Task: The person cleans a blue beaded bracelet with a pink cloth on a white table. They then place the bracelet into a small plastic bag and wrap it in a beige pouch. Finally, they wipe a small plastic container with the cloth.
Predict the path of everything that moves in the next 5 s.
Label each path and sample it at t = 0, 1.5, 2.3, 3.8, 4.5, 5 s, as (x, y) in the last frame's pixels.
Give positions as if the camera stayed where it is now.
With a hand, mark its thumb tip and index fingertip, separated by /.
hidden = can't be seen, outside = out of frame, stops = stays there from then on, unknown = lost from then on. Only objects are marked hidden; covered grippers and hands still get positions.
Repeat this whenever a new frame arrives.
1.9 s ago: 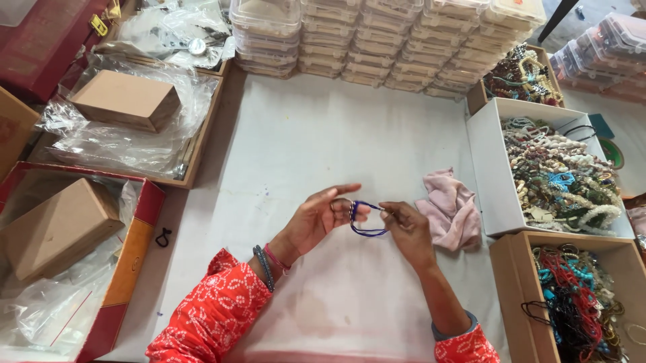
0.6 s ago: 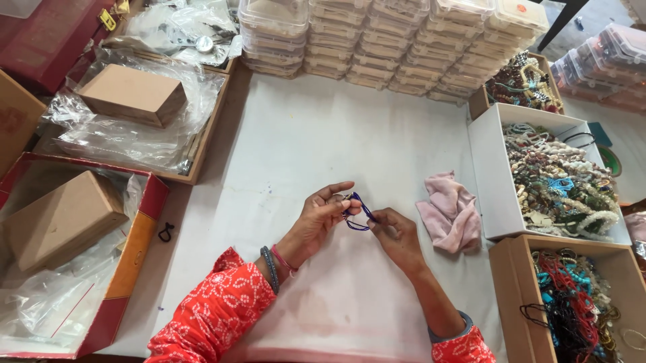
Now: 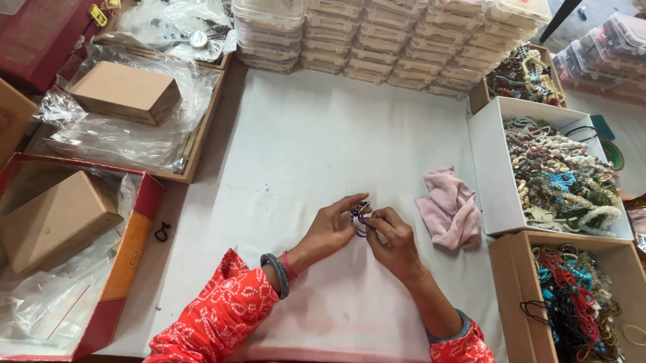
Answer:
blue beaded bracelet: (360, 219) (354, 220) (366, 221) (366, 222) (368, 208) (363, 188)
left hand: (354, 224)/(367, 194) (357, 228)/(365, 200) (366, 229)/(364, 195) (367, 227)/(364, 201) (361, 204)/(362, 186) (356, 189)/(353, 185)
right hand: (370, 227)/(367, 219) (362, 231)/(358, 207) (371, 222)/(375, 211) (375, 222)/(373, 204) (376, 209)/(370, 210) (364, 191)/(368, 189)

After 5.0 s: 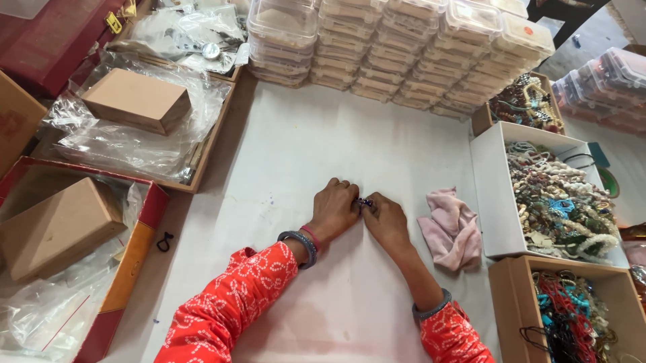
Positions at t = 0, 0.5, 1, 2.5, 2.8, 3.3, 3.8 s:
small clear zip bag: hidden hidden hidden (204, 254) (313, 217) (341, 203) (347, 203)
left hand: (356, 204)/(353, 200) (346, 213)/(348, 196) (323, 204)/(319, 183) (178, 228)/(171, 237) (295, 207)/(285, 215) (314, 209)/(313, 206) (315, 217)/(314, 224)
right hand: (365, 206)/(368, 204) (354, 219)/(370, 193) (356, 213)/(372, 184) (332, 232)/(339, 206) (321, 234)/(325, 221) (356, 218)/(355, 224) (362, 214)/(361, 220)

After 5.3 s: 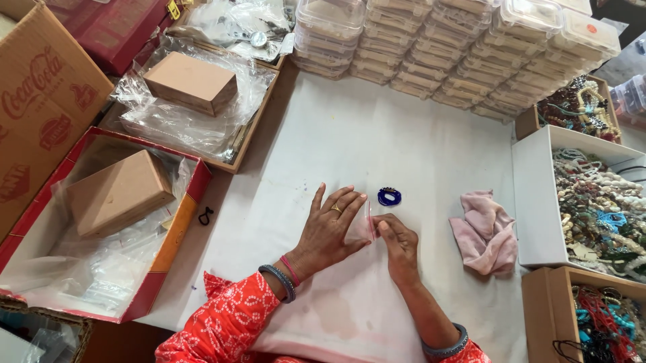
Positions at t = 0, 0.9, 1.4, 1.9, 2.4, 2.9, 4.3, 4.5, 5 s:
blue beaded bracelet: (390, 197) (390, 197) (390, 197) (390, 197) (390, 197) (384, 195) (387, 206) (367, 211) (374, 212)
left hand: (369, 243)/(364, 195) (363, 230)/(355, 232) (374, 244)/(380, 189) (371, 238)/(371, 200) (366, 229)/(362, 191) stops
right hand: (383, 223)/(370, 223) (384, 221)/(388, 219) (375, 226)/(371, 214) (379, 225)/(375, 215) (402, 190)/(405, 185) (398, 189)/(399, 187) (403, 205)/(403, 201) (382, 207)/(382, 206) (392, 207)/(393, 206)

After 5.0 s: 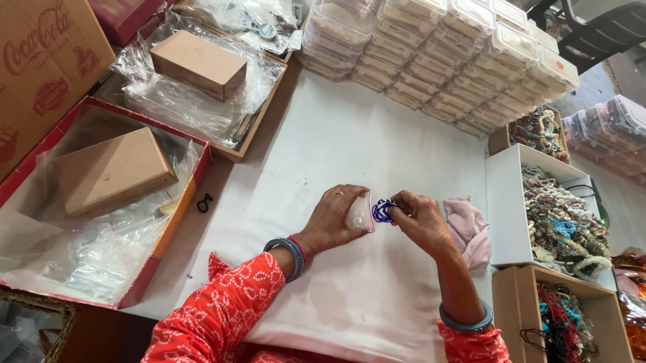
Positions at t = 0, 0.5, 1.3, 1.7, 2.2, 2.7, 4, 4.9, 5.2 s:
blue beaded bracelet: (384, 211) (377, 214) (360, 218) (359, 214) (351, 219) (356, 215) (378, 210) (380, 213) (373, 206)
small clear zip bag: (360, 213) (362, 212) (361, 215) (361, 212) (357, 213) (361, 215) (389, 208) (391, 211) (377, 205)
left hand: (368, 228)/(366, 191) (370, 229)/(366, 191) (371, 228)/(367, 194) (366, 227)/(367, 192) (372, 224)/(368, 184) (368, 218)/(361, 170) (364, 226)/(371, 203) (370, 235)/(375, 203) (326, 228)/(324, 198)
right hand: (392, 209)/(391, 208) (387, 213)/(384, 209) (373, 215)/(372, 203) (377, 207)/(377, 199) (385, 214)/(378, 199) (391, 210)/(388, 206) (403, 211)/(408, 202) (392, 212)/(408, 191) (364, 219)/(366, 196)

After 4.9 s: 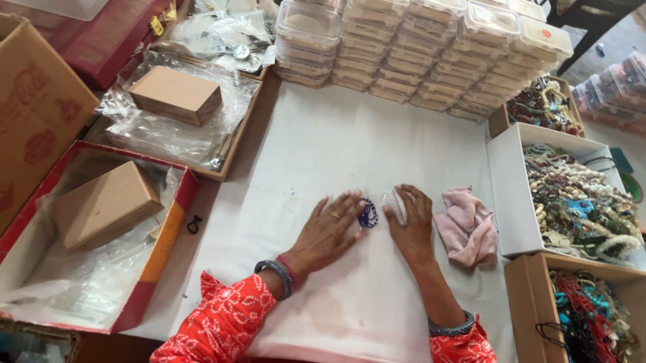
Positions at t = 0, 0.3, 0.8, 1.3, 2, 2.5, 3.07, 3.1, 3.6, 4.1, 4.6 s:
blue beaded bracelet: (366, 213) (362, 206) (371, 195) (370, 196) (369, 195) (368, 196) (359, 201) stops
small clear zip bag: (378, 210) (367, 204) (378, 196) (378, 197) (379, 194) (378, 196) (368, 200) (368, 202) (375, 202) stops
beige drawstring pouch: hidden hidden hidden hidden outside outside (291, 187) (291, 188) (297, 186) (306, 189) (309, 192)
left hand: (359, 236)/(363, 203) (310, 234)/(305, 205) (169, 281)/(155, 255) outside outside outside (317, 186)/(309, 186) (310, 178)/(307, 181) (318, 201)/(308, 205) (311, 197)/(305, 198) (325, 207)/(320, 211)
right hand: (384, 210)/(397, 188) (356, 220)/(356, 197) (392, 188)/(393, 182) (396, 190)/(394, 188) (399, 187)/(399, 186) (397, 190)/(397, 186) (390, 196)/(390, 192) (389, 196)/(388, 193) (342, 228)/(338, 213) (335, 226)/(335, 214) (385, 210)/(397, 202)

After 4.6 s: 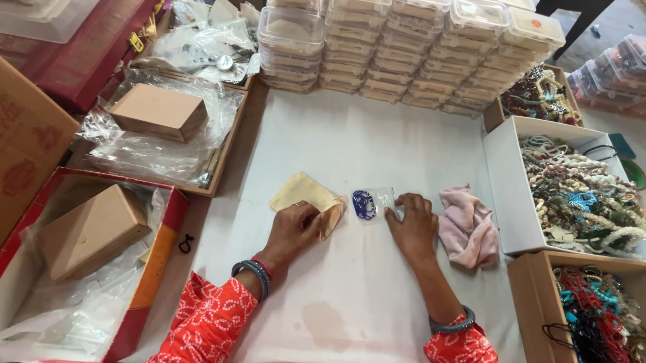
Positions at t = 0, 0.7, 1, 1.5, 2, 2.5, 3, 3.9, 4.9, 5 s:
blue beaded bracelet: (363, 205) (377, 207) (378, 208) (377, 206) (381, 205) (360, 210) (356, 209) (371, 209) (385, 202) (385, 201)
small clear zip bag: (372, 204) (385, 205) (386, 206) (385, 205) (390, 200) (361, 213) (357, 212) (369, 207) (384, 198) (384, 198)
left hand: (323, 215)/(318, 219) (324, 216)/(318, 219) (324, 217)/(318, 219) (324, 216)/(318, 220) (358, 216)/(357, 214) (341, 197)/(362, 200) (352, 205)/(356, 190) (347, 199)/(354, 191) (328, 227)/(316, 211) (329, 226)/(318, 220)
right hand: (386, 211)/(398, 203) (394, 204)/(410, 184) (392, 200)/(396, 194) (378, 208)/(393, 189) (400, 203)/(410, 185) (364, 221)/(366, 206) (363, 221)/(370, 205) (379, 211)/(374, 204) (389, 209)/(389, 201) (388, 209)/(388, 201)

